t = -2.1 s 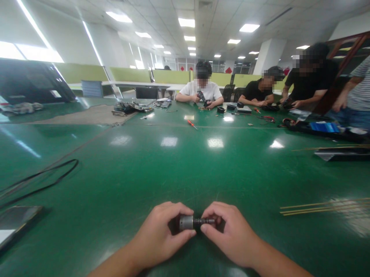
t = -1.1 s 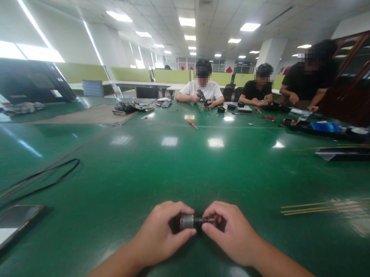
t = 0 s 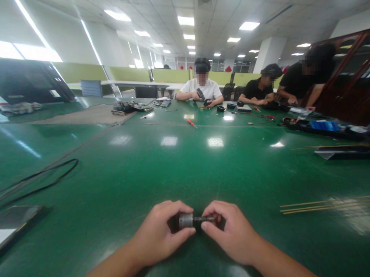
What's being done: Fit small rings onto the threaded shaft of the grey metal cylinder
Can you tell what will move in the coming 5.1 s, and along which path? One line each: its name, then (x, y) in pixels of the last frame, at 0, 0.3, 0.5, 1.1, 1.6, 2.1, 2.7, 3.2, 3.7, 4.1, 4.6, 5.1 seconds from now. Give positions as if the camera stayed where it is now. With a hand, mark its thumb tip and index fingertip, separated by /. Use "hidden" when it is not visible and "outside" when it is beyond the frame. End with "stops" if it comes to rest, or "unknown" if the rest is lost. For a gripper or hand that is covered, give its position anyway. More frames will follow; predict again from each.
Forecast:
grey metal cylinder with threaded shaft: (187, 221) (187, 221) (187, 220) (187, 221) (187, 220) (186, 219) (186, 217) (184, 215) stops
small dark coil of spring rings: (202, 219) (202, 219) (203, 219) (203, 218) (204, 218) (204, 217) (208, 215) (209, 213) (209, 213) (210, 211) stops
left hand: (191, 228)/(192, 216) (191, 229)/(192, 217) (191, 229)/(192, 217) (190, 229)/(192, 217) (190, 228)/(192, 216) (190, 228)/(191, 215) (190, 226)/(191, 213) (189, 223)/(190, 212) (189, 222)/(189, 211) stops
right hand: (204, 226)/(204, 226) (204, 226)/(204, 226) (204, 225)/(204, 225) (205, 225)/(204, 226) (205, 225)/(204, 225) (206, 223)/(205, 224) (206, 222)/(206, 223) (207, 219)/(207, 222) (207, 218)/(207, 221) (207, 216)/(207, 219) stops

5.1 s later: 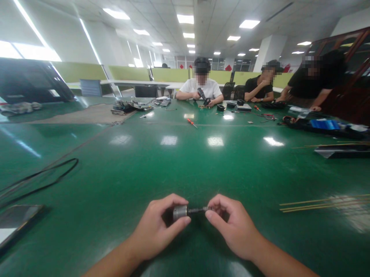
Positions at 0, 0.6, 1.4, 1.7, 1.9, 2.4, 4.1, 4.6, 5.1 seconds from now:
grey metal cylinder with threaded shaft: (182, 212) (180, 208) (150, 189) (131, 206) (95, 236) outside hidden (108, 249) (187, 211)
small dark coil of spring rings: (212, 209) (213, 207) (203, 210) (206, 206) (207, 213) (213, 220) hidden (96, 254) (196, 210)
left hand: (188, 218)/(188, 208) (185, 214)/(186, 206) (158, 187)/(158, 180) unknown
right hand: (207, 213)/(208, 217) (207, 212)/(210, 216) (205, 208)/(207, 223) (208, 203)/(212, 224) (210, 206)/(216, 231) (215, 211)/(215, 238) (202, 239)/(195, 240) (200, 251)/(195, 233) (214, 228)/(206, 207)

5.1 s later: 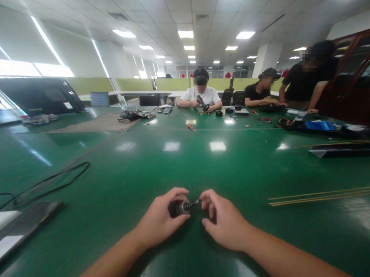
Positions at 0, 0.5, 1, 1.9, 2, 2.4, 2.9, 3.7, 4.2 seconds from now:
grey metal cylinder with threaded shaft: (184, 207) (188, 213) stops
small dark coil of spring rings: (192, 205) (199, 211) stops
left hand: (187, 214)/(190, 196) (192, 220)/(194, 208) (192, 221)/(193, 210) (192, 215)/(192, 207) stops
right hand: (208, 222)/(201, 202) (206, 223)/(199, 205) (203, 219)/(199, 215) (199, 216)/(199, 216) stops

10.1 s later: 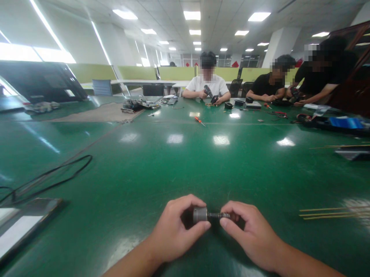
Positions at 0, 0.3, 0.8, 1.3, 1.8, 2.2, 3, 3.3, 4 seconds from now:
grey metal cylinder with threaded shaft: (202, 215) (201, 214) (201, 213) (200, 212) (199, 210) stops
left hand: (208, 223)/(206, 212) (208, 222)/(206, 210) (207, 221)/(205, 209) (207, 221)/(205, 210) (205, 218)/(203, 208) (205, 217)/(203, 208) stops

